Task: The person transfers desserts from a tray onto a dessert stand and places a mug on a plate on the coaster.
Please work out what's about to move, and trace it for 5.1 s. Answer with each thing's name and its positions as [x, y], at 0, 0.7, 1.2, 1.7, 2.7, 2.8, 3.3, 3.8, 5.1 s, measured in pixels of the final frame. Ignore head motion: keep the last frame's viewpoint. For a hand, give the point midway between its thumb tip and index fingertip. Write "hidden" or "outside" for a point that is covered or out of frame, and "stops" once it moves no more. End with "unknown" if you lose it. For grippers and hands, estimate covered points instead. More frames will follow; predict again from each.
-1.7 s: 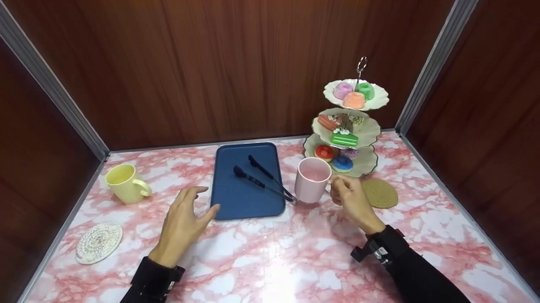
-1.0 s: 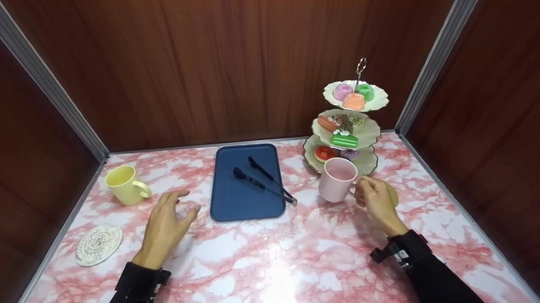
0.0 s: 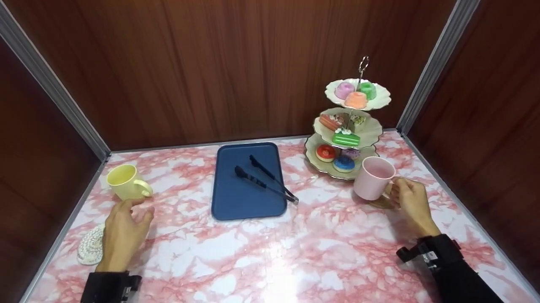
pink mug: [373, 178] [386, 180] stops
white woven coaster: [94, 245] hidden hidden hidden [120, 226] [121, 226] [128, 227] [132, 228] [186, 237]
left hand: [152, 201] [129, 214] [129, 218] [129, 218] [129, 219] [131, 219] [135, 217] [140, 218] [192, 227]
right hand: [399, 184] [411, 184] [408, 186] [406, 183] [409, 166] [407, 166] [393, 167] [378, 172] [335, 187]

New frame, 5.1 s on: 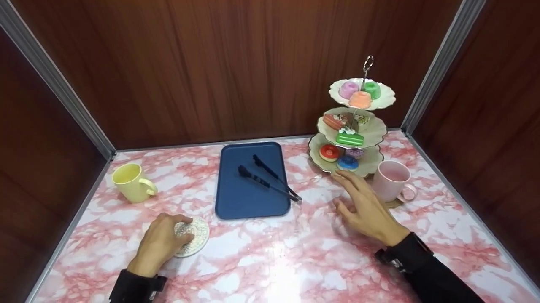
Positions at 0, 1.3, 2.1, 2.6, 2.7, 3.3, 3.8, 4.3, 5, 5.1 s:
white woven coaster: [191, 236] [233, 243] [257, 244] [275, 242] [277, 241] [297, 236] [313, 227] [323, 216] [334, 201] [335, 200]
left hand: [196, 226] [237, 235] [258, 235] [275, 234] [277, 233] [294, 234] [308, 232] [320, 226] [327, 223] [326, 221]
right hand: [339, 187] [303, 205] [283, 232] [285, 238] [287, 238] [305, 232] [319, 226] [330, 216] [342, 204] [343, 202]

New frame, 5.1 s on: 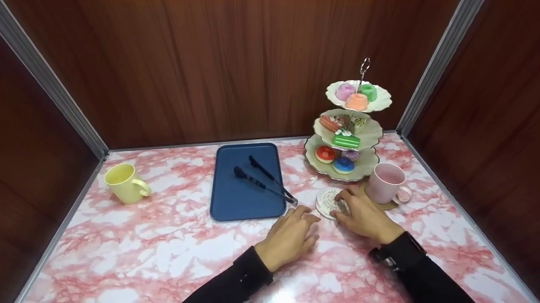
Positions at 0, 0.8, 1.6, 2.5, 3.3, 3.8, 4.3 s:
white woven coaster: [332, 204] [337, 199] [343, 195] stops
left hand: [322, 224] [306, 215] [274, 200] [212, 180] [147, 175] [120, 180] [123, 180]
right hand: [339, 204] [342, 201] [337, 192] [329, 191] [314, 192] [306, 190] [292, 191]

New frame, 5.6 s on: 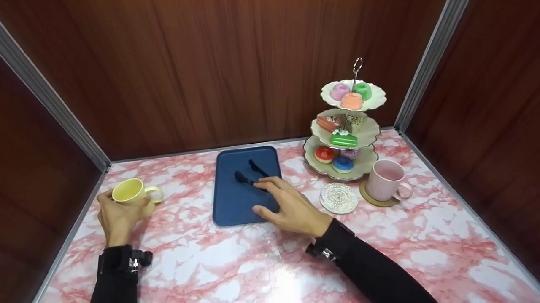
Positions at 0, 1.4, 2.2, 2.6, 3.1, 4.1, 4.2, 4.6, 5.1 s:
yellow mug: [132, 196] [167, 186] [194, 187] [205, 189] [215, 191] [231, 194] [233, 194] [242, 195] [257, 194]
left hand: [135, 191] [170, 181] [198, 183] [210, 185] [220, 188] [235, 190] [236, 191] [245, 191] [259, 192]
right hand: [260, 195] [237, 196] [226, 191] [228, 195] [237, 198] [253, 200] [255, 200] [265, 200] [280, 201]

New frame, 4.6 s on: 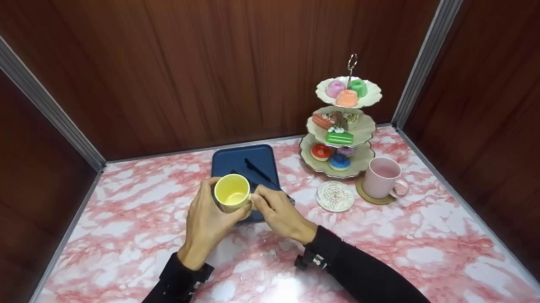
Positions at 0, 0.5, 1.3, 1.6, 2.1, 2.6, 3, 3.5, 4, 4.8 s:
yellow mug: [233, 195] [248, 195] [268, 196] [275, 198] [284, 199] [293, 198] [306, 193] [321, 187] [329, 184] [337, 184]
left hand: [239, 190] [253, 191] [270, 193] [276, 194] [283, 194] [284, 195] [278, 194] [270, 194] [258, 195] [239, 197]
right hand: [260, 200] [274, 200] [294, 200] [302, 200] [312, 200] [322, 200] [334, 197] [348, 191] [354, 188] [360, 188]

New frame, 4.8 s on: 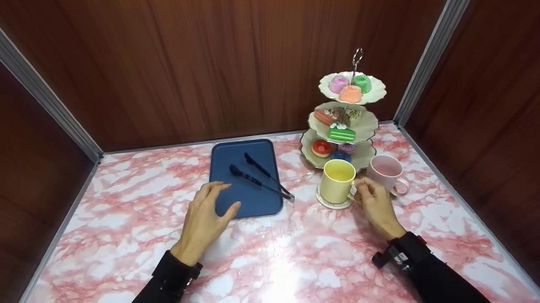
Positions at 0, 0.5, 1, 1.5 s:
left hand: [238, 192] [231, 195] [229, 198] [229, 202]

